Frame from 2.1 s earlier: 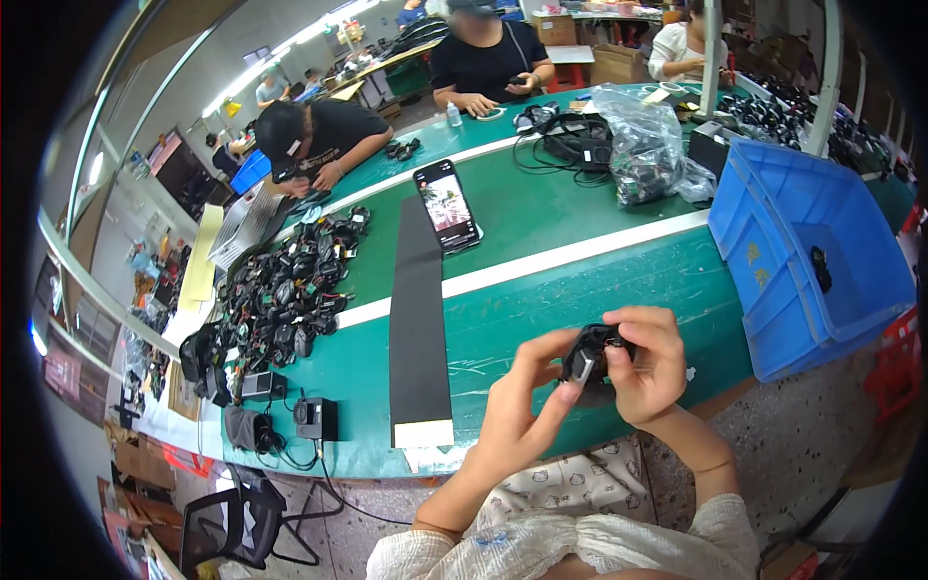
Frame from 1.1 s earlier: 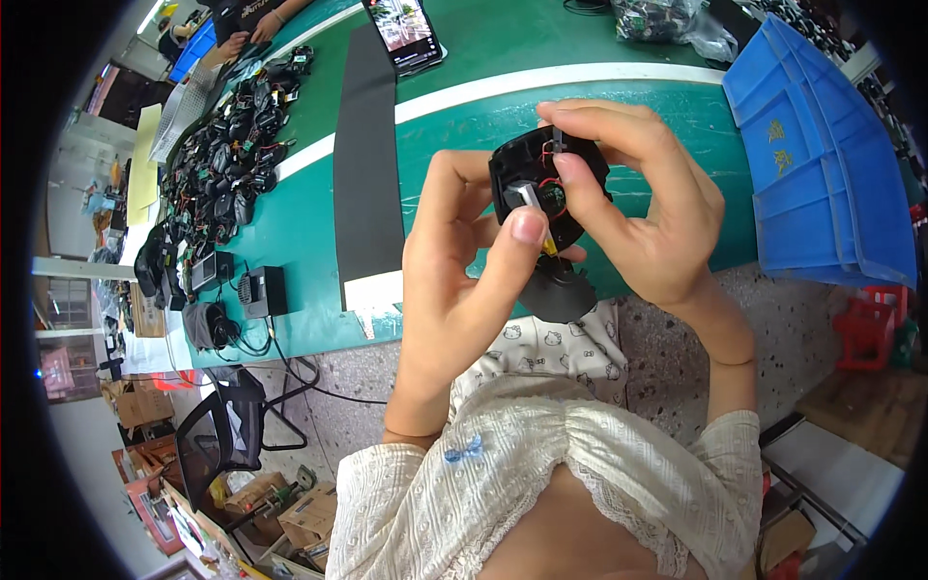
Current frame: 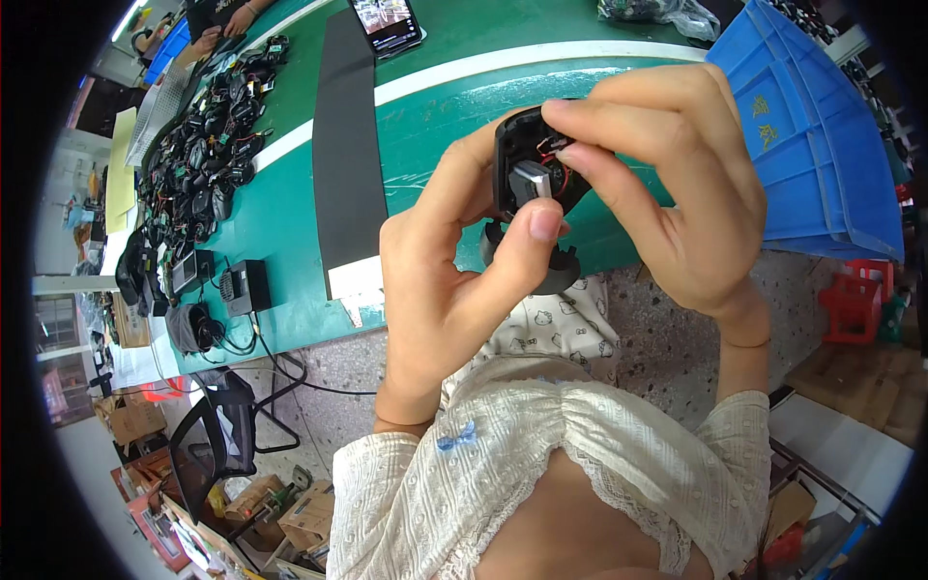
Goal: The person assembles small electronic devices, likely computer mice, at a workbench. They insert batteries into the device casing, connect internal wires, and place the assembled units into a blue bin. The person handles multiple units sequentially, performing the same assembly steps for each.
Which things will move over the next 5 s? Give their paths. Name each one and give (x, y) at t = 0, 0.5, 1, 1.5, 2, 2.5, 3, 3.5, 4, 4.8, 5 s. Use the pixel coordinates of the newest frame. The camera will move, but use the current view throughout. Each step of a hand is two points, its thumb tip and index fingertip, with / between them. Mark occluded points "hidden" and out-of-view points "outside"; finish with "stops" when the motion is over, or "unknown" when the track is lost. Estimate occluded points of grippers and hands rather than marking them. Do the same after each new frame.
black device casing with battery and wires: (536, 171) (543, 164) (526, 186) (506, 173) (422, 247) (383, 233) (370, 186) (404, 224) (403, 230) (426, 234) (437, 237)
left hand: (553, 198)/(523, 126) (545, 194)/(521, 124) (529, 197)/(518, 138) (528, 159)/(518, 133) (415, 231)/(420, 226) (359, 220)/(373, 212) (337, 170)/(361, 163) (416, 223)/(392, 185) (439, 224)/(416, 196) (464, 228)/(428, 186) (480, 225)/(446, 193)
right hand: (606, 127)/(584, 102) (574, 138)/(556, 98) (560, 162)/(558, 136) (538, 161)/(528, 132) (464, 256)/(416, 230) (396, 156)/(320, 80) (455, 129)/(475, 40) (425, 230)/(413, 170) (458, 222)/(438, 190) (467, 221)/(444, 185) (484, 223)/(464, 193)

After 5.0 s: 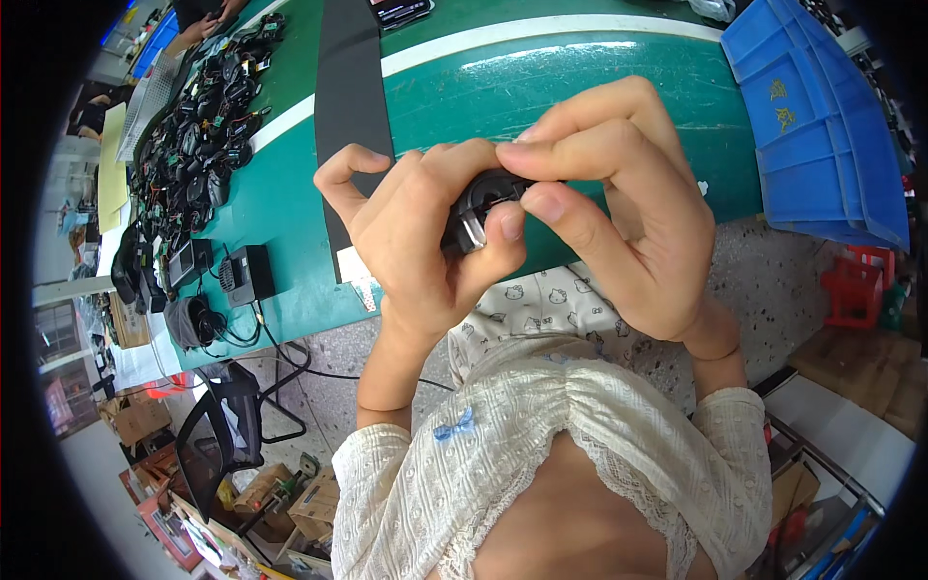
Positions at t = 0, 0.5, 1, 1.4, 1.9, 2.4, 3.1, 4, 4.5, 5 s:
black device casing with battery and wires: (486, 207) (513, 164) (550, 157) (543, 158) (541, 156) (531, 134) (551, 127) (695, 237) (891, 190) hidden
left hand: (534, 195)/(493, 158) (501, 147)/(488, 122) (516, 146)/(511, 147) (520, 150)/(515, 145) (522, 142)/(510, 150) (474, 120)/(486, 137) (493, 125)/(502, 116) (678, 273)/(696, 223) (566, 139)/(565, 118) (564, 134)/(564, 119)
right hand: (543, 192)/(521, 158) (526, 159)/(501, 113) (551, 125)/(526, 92) (547, 130)/(527, 105) (537, 142)/(537, 124) (618, 167)/(566, 103) (623, 145)/(584, 117) (723, 218)/(706, 197) unknown

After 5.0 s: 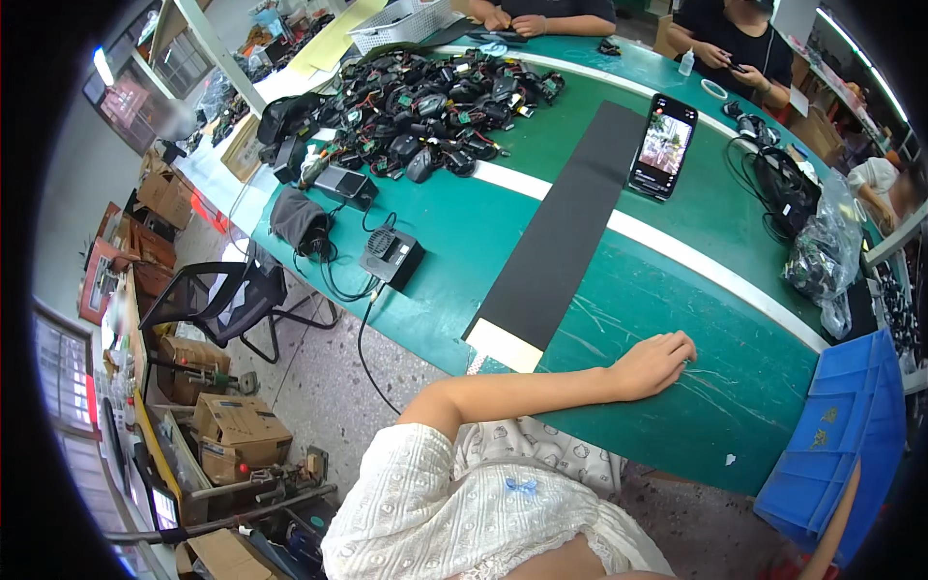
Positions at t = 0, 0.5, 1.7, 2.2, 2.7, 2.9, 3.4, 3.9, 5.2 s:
black device casing with dangling battery: hidden hidden hidden hidden (513, 123) (535, 181) (649, 244) (687, 303) (684, 332)
tangled bunch of black wired casings: hidden hidden hidden hidden (523, 200) (550, 262) (650, 303) (658, 295) (662, 309)
left hand: (682, 368)/(690, 358) (682, 368)/(689, 360) (420, 116)/(433, 95) (417, 90)/(407, 79) (503, 97)/(498, 114) (522, 147)/(529, 169) (645, 227)/(644, 238) (620, 217)/(617, 202) (627, 150)/(607, 130)

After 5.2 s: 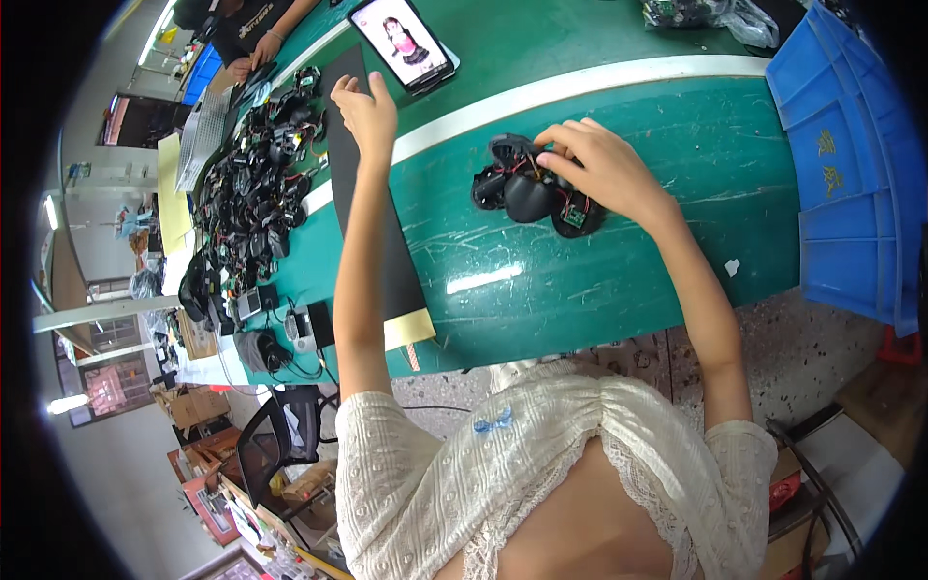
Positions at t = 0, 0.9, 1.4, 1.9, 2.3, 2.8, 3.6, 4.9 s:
black device casing with dangling battery: (558, 181) (628, 202) (674, 142) (676, 132) (684, 123) (670, 132) (565, 207) (549, 204)
tangled bunch of black wired casings: (513, 181) (543, 196) (574, 172) (532, 177) (548, 190) (458, 161) (443, 186) (443, 186)
left hand: (375, 78)/(349, 81) (547, 200)/(527, 161) (549, 195)/(545, 183) (481, 168)/(477, 142) (545, 209)/(525, 139) (471, 172)/(459, 146) (534, 205)/(512, 157) (524, 202)/(531, 179)
right hand: (545, 165)/(546, 147) (636, 190)/(625, 174) (702, 133)/(644, 140) (707, 122)/(656, 134) (711, 116)/(675, 120) (697, 115)/(656, 115) (552, 231)/(543, 187) (557, 166)/(541, 148)

